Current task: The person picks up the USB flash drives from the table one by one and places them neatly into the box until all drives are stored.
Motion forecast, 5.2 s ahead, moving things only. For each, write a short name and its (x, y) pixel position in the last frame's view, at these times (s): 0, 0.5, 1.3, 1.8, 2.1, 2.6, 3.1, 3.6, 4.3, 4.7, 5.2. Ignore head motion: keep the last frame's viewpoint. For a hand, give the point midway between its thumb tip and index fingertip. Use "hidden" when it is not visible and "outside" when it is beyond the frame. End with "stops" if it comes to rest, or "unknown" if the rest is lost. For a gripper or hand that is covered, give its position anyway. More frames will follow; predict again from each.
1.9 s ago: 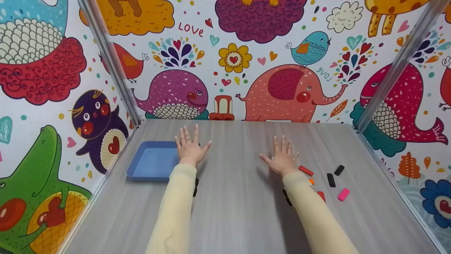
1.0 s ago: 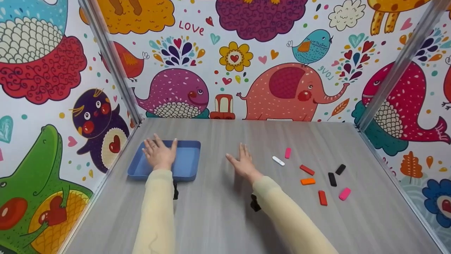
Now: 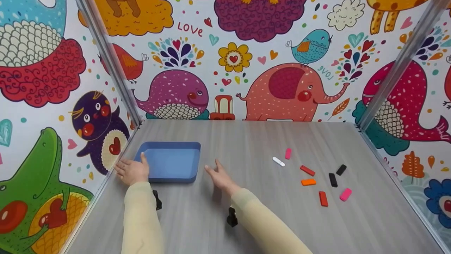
blue plastic tray: (166, 162) (166, 162) (167, 162) (169, 162) (173, 161) (188, 161) (205, 161) (222, 166) (239, 173) (243, 175) (245, 176)
left hand: (131, 161) (132, 167) (132, 171) (133, 171) (138, 170) (152, 169) (170, 169) (186, 174) (202, 178) (206, 181) (207, 181)
right hand: (211, 166) (207, 169) (195, 172) (197, 171) (205, 169) (219, 168) (239, 170) (257, 174) (275, 182) (280, 185) (281, 187)

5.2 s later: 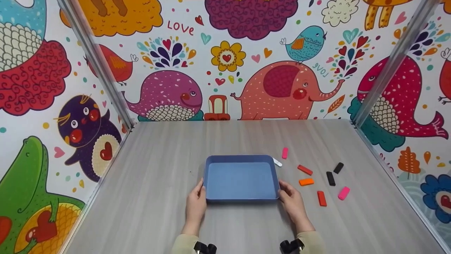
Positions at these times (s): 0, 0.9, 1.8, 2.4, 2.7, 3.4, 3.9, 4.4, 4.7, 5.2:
white USB flash drive: (277, 162) (277, 162) (277, 162) (276, 162) (276, 161) (277, 162) (279, 160) (274, 155) (268, 154) (256, 158)
right hand: (279, 188) (279, 186) (282, 168) (277, 164) (276, 164) (278, 166) (282, 164) (276, 159) (270, 158) (258, 162)

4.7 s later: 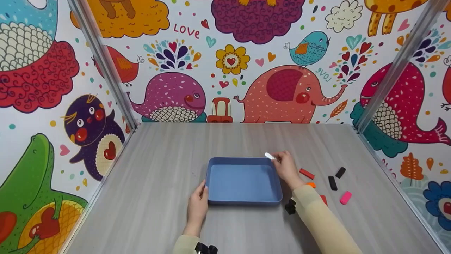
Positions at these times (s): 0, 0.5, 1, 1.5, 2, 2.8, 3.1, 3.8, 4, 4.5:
white USB flash drive: (270, 157) (258, 160) (246, 168) (232, 177) (223, 186) (218, 196) stops
right hand: (272, 161) (260, 165) (246, 173) (233, 182) (225, 190) (220, 199) stops

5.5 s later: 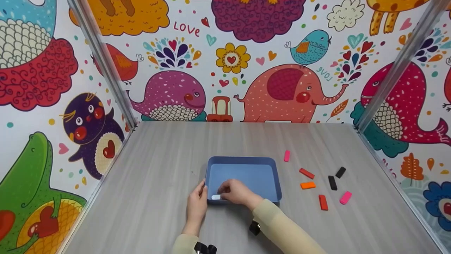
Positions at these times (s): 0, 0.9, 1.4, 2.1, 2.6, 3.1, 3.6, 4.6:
right hand: (219, 198) (227, 192) (235, 190) (251, 186) (266, 185) (284, 189) (303, 192) (323, 201)

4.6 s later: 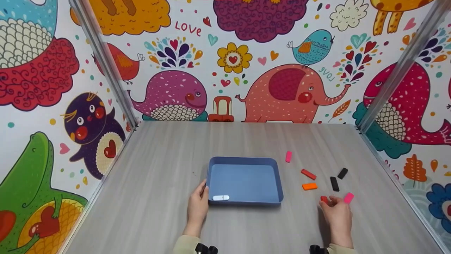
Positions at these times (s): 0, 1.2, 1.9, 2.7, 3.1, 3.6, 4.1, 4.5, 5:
red USB flash drive: (324, 200) (323, 200) (321, 200) (321, 200) (321, 200) (321, 200) (321, 198) (320, 196) (318, 192)
right hand: (325, 202) (322, 203) (322, 203) (322, 203) (321, 203) (321, 203) (321, 201) (320, 199) (317, 195)

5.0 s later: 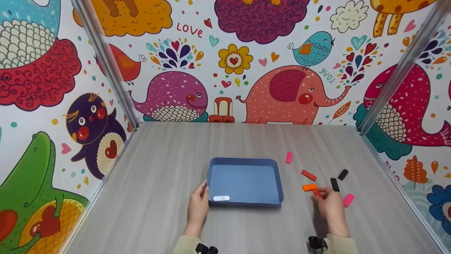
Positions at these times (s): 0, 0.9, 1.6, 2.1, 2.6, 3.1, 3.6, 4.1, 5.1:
red USB flash drive: (318, 193) (310, 186) (290, 174) (279, 173) (271, 173) (261, 172) (253, 173) (244, 173) (225, 180)
right hand: (318, 196) (310, 189) (291, 178) (279, 177) (270, 176) (261, 175) (252, 176) (243, 177) (224, 184)

